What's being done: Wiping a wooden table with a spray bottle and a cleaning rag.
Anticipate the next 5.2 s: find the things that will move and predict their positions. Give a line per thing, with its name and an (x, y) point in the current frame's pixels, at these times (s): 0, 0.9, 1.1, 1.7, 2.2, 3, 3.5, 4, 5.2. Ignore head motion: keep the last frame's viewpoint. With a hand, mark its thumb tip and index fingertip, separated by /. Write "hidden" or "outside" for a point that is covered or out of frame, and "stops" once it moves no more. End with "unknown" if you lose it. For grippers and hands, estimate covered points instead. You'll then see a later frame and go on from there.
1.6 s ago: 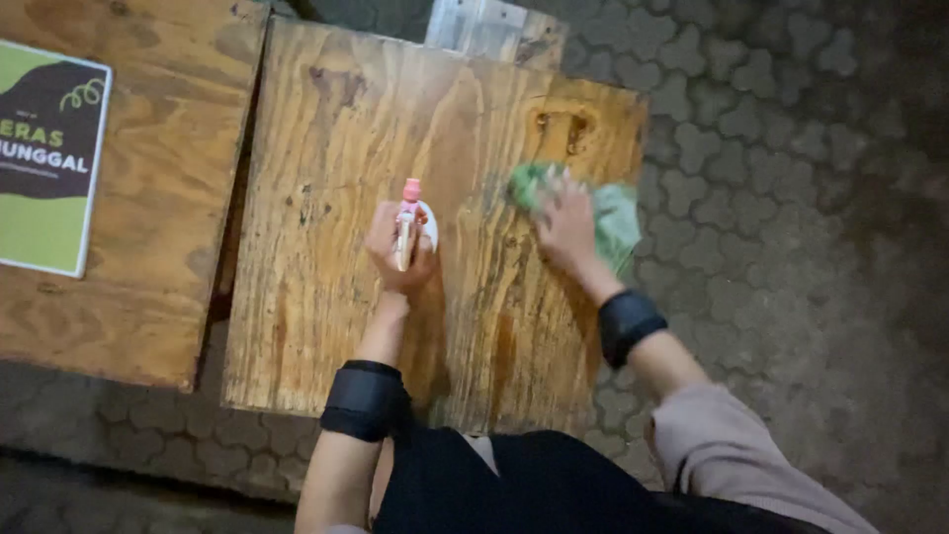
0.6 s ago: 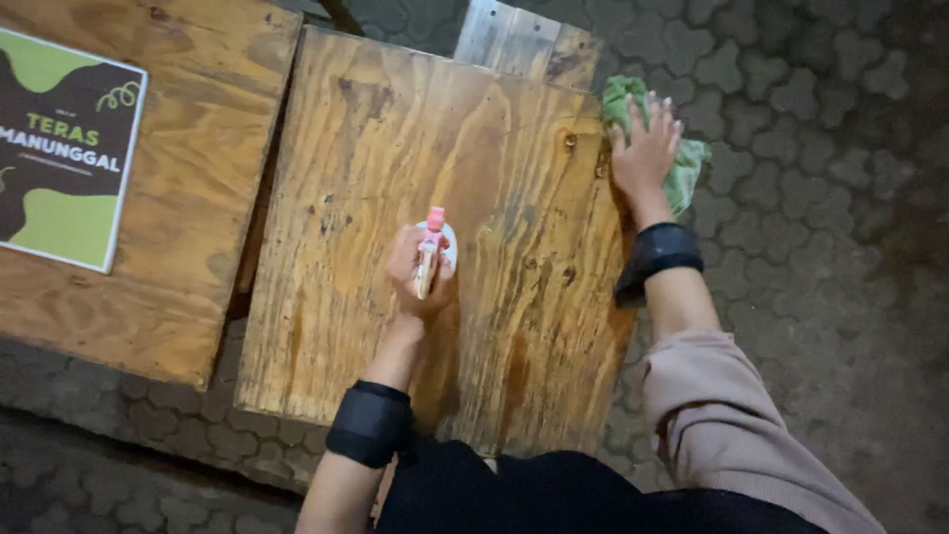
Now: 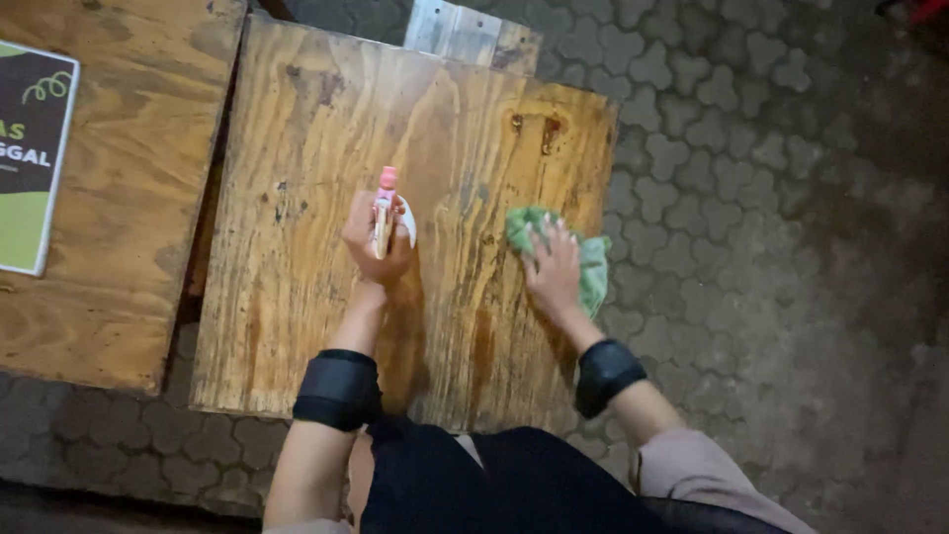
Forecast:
white spray bottle with pink nozzle: (389, 217) (397, 194) (395, 201) (383, 215) (388, 207) (400, 210) (454, 292) stops
green cleaning rag: (560, 255) (599, 118) (599, 123) (536, 300) (542, 189) (573, 157) stops
small square wooden table: (403, 234) (403, 234) (403, 234) (403, 234) (403, 234) (403, 234) (403, 234) (465, 258) (472, 240)
left hand: (392, 217)/(396, 207) (399, 213)/(400, 204) (397, 215)/(399, 205) (384, 218)/(390, 202) (390, 213)/(393, 204) (424, 209)/(411, 182) (428, 359)/(396, 283) (357, 402)/(371, 377) (352, 385)/(366, 364)
right hand: (523, 256)/(531, 224) (575, 105)/(589, 80) (573, 112)/(587, 86) (492, 315)/(486, 284) (493, 185)/(493, 151) (502, 222)/(509, 188) (557, 346)/(576, 317) (576, 383)/(616, 366) (577, 365)/(615, 350)

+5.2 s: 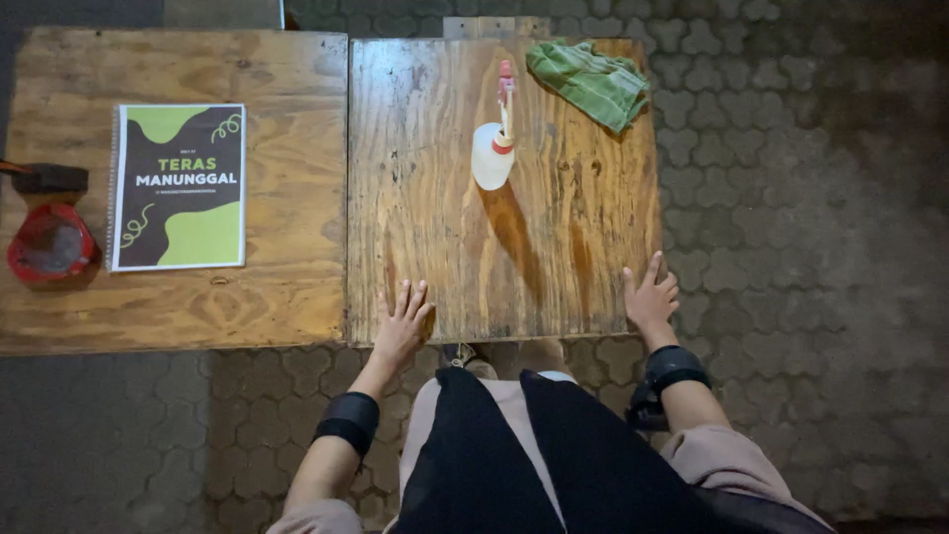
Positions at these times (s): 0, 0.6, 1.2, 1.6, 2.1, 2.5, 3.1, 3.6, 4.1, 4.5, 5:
white spray bottle with pink nozzle: (495, 144) (495, 144) (472, 85) (472, 74) (469, 78) (470, 64) (462, 65) (465, 67) (458, 76) (455, 72) (454, 94)
green cleaning rag: (592, 82) (592, 82) (566, 79) (574, 89) (581, 192) (602, 110) (591, 133) (558, 158) (551, 64) (550, 159) (562, 269)
small square wooden table: (503, 184) (470, 178) stops
left hand: (421, 325)/(430, 302) (488, 202)/(437, 149) (474, 113)/(465, 92) (470, 105)/(464, 95) (463, 108)/(453, 94) (466, 99)/(456, 86) (463, 97)/(459, 87) (470, 101)/(461, 83) (462, 110)/(459, 88) (464, 103)/(460, 84) (456, 117)/(457, 95)
right hand: (625, 271)/(660, 251) (597, 246)/(631, 212) (554, 103)/(559, 69) (545, 94)/(547, 60) (552, 196)/(564, 161) (574, 88)/(585, 56) (553, 127)/(560, 93) (517, 155)/(515, 124) (514, 53)/(514, 25) (513, 162)/(509, 133) (533, 292)/(520, 267)

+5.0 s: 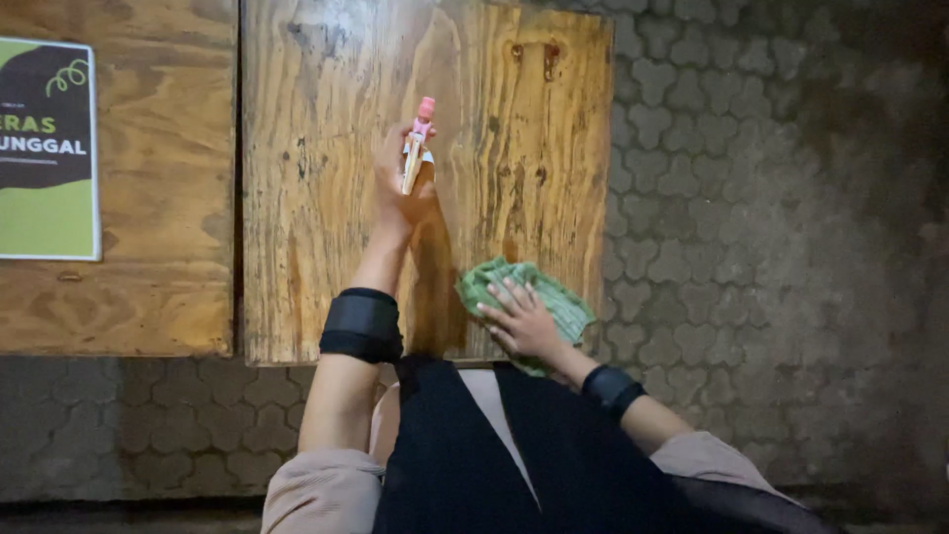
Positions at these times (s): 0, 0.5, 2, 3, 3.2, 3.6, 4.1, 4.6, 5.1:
white spray bottle with pink nozzle: (417, 151) (421, 154) (402, 338) (373, 260) (347, 211) (355, 179) (357, 175) (361, 182) (352, 177)
green cleaning rag: (523, 304) (552, 159) (590, 247) (587, 252) (543, 260) (533, 221) (533, 201) (505, 255) (501, 152)
left hand: (420, 155)/(423, 129) (422, 156)/(426, 131) (419, 284)/(425, 274) (361, 236)/(377, 239) (341, 190)/(353, 189) (356, 168)/(358, 167) (361, 168)/(361, 159) (368, 181)/(368, 170) (365, 173)/(359, 167)
right hand: (491, 330)/(480, 303) (512, 158)/(522, 117) (555, 247)/(573, 216) (552, 244)/(566, 219) (502, 271)/(507, 240) (493, 228)/(491, 200) (489, 208)/(489, 179) (470, 274)/(456, 249) (458, 158)/(459, 130)

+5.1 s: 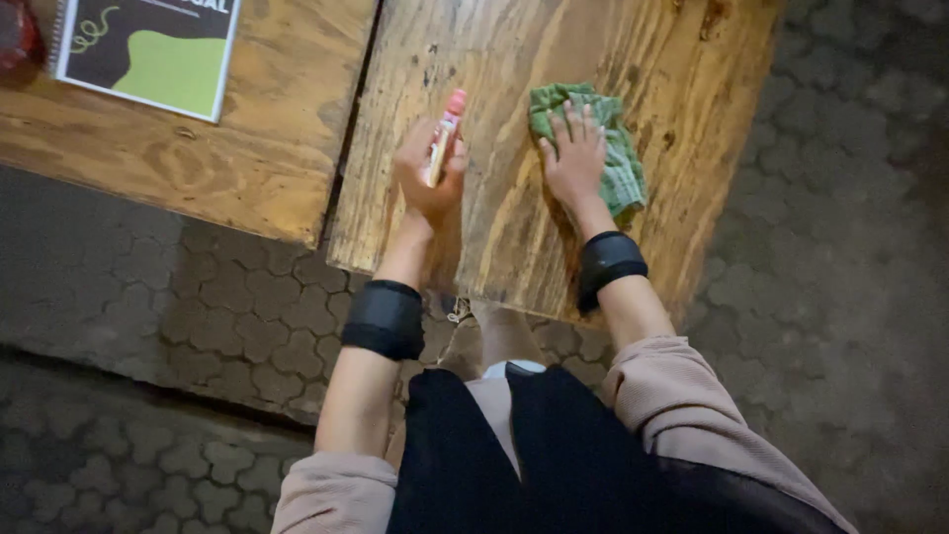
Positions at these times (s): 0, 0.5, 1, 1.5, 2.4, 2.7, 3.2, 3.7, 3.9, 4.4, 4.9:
white spray bottle with pink nozzle: (443, 148) (451, 163) (442, 172) (461, 160) (472, 162) (468, 144) (470, 66) (482, 41) stops
green cleaning rag: (589, 148) (569, 288) (644, 153) (611, 206) (622, 145) (633, 93) (578, 198) (650, 47) (661, 17) (617, 140) (600, 104)
left hand: (458, 147)/(452, 139) (457, 157)/(459, 150) (451, 175)/(446, 167) (490, 162)/(472, 133) (492, 118)/(481, 142) (472, 110)/(475, 126) (480, 45)/(476, 49) (497, 41)/(490, 38) (497, 41)/(491, 30) (503, 47)/(498, 43) (497, 43)/(492, 33)
right hand: (541, 145)/(550, 115) (530, 307)/(521, 280) (607, 141)/(617, 111) (560, 205)/(565, 174) (577, 135)/(589, 103) (591, 83)/(600, 53) (530, 217)/(525, 185) (607, 41)/(622, 1) (619, 2)/outside (562, 146)/(570, 111) (554, 115)/(555, 80)

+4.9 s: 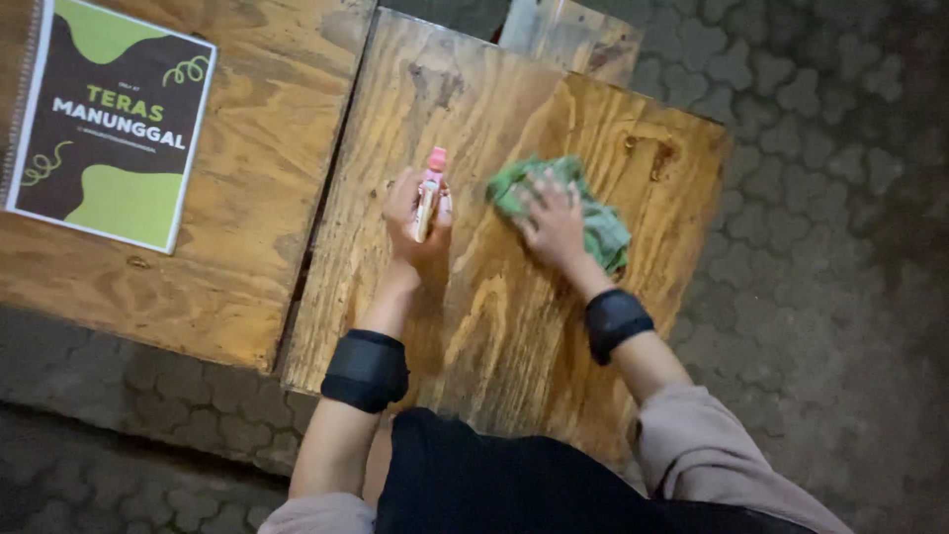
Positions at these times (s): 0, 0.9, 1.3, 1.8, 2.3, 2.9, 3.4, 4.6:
white spray bottle with pink nozzle: (430, 197) (426, 193) (426, 225) (417, 264) (410, 279) (408, 276) (418, 275) (438, 242)
green cleaning rag: (560, 212) (553, 229) (525, 309) (511, 375) (622, 373) (490, 378) (626, 372) (609, 284)
left hand: (444, 197)/(439, 186) (441, 194)/(434, 188) (437, 226)/(441, 213) (432, 262)/(430, 256) (423, 262)/(423, 262) (418, 259)/(419, 260) (425, 265)/(429, 257) (445, 237)/(448, 238)
right hand: (516, 220)/(516, 189) (504, 231)/(508, 197) (477, 314)/(478, 285) (468, 384)/(465, 358) (587, 352)/(604, 330) (446, 390)/(438, 368) (594, 347)/(614, 329) (562, 265)/(580, 240)

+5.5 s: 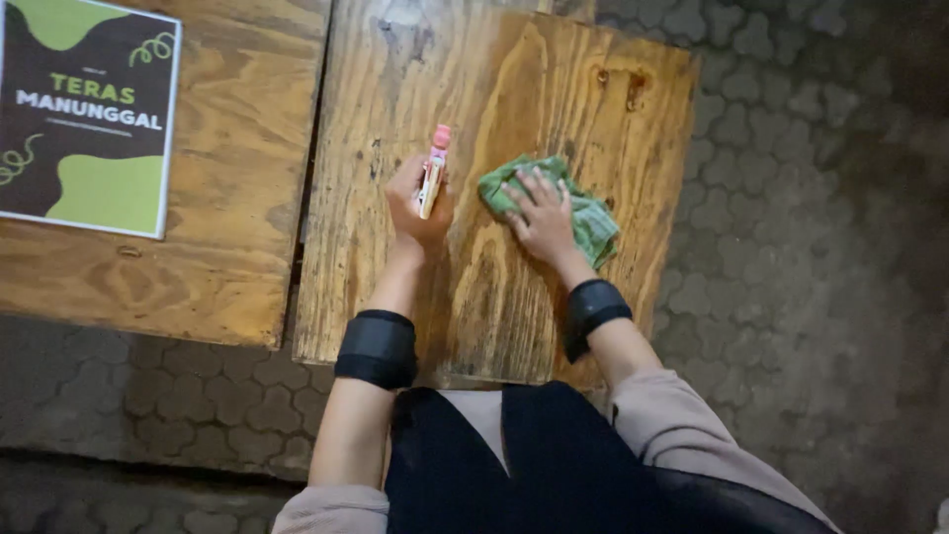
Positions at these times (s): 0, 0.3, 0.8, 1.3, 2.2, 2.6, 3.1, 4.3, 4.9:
white spray bottle with pink nozzle: (434, 175) (420, 165) (421, 161) (429, 162) (426, 165) (430, 171) (443, 162) (436, 179) (441, 177)
green cleaning rag: (550, 208) (557, 173) (551, 301) (579, 239) (588, 287) (589, 306) (644, 139) (593, 236) (619, 92)
left hand: (437, 178)/(437, 178) (431, 169)/(429, 167) (433, 168)/(433, 149) (435, 158)/(437, 137) (432, 162)/(433, 132) (433, 175)/(437, 147) (451, 168)/(455, 143) (438, 184)/(446, 162) (452, 178)/(449, 161)
right hand: (508, 215)/(504, 186) (510, 172)/(511, 141) (510, 320)/(500, 294) (540, 250)/(533, 219) (546, 291)/(550, 260) (551, 320)/(546, 289) (608, 138)/(617, 107) (546, 239)/(549, 206) (578, 82)/(589, 51)

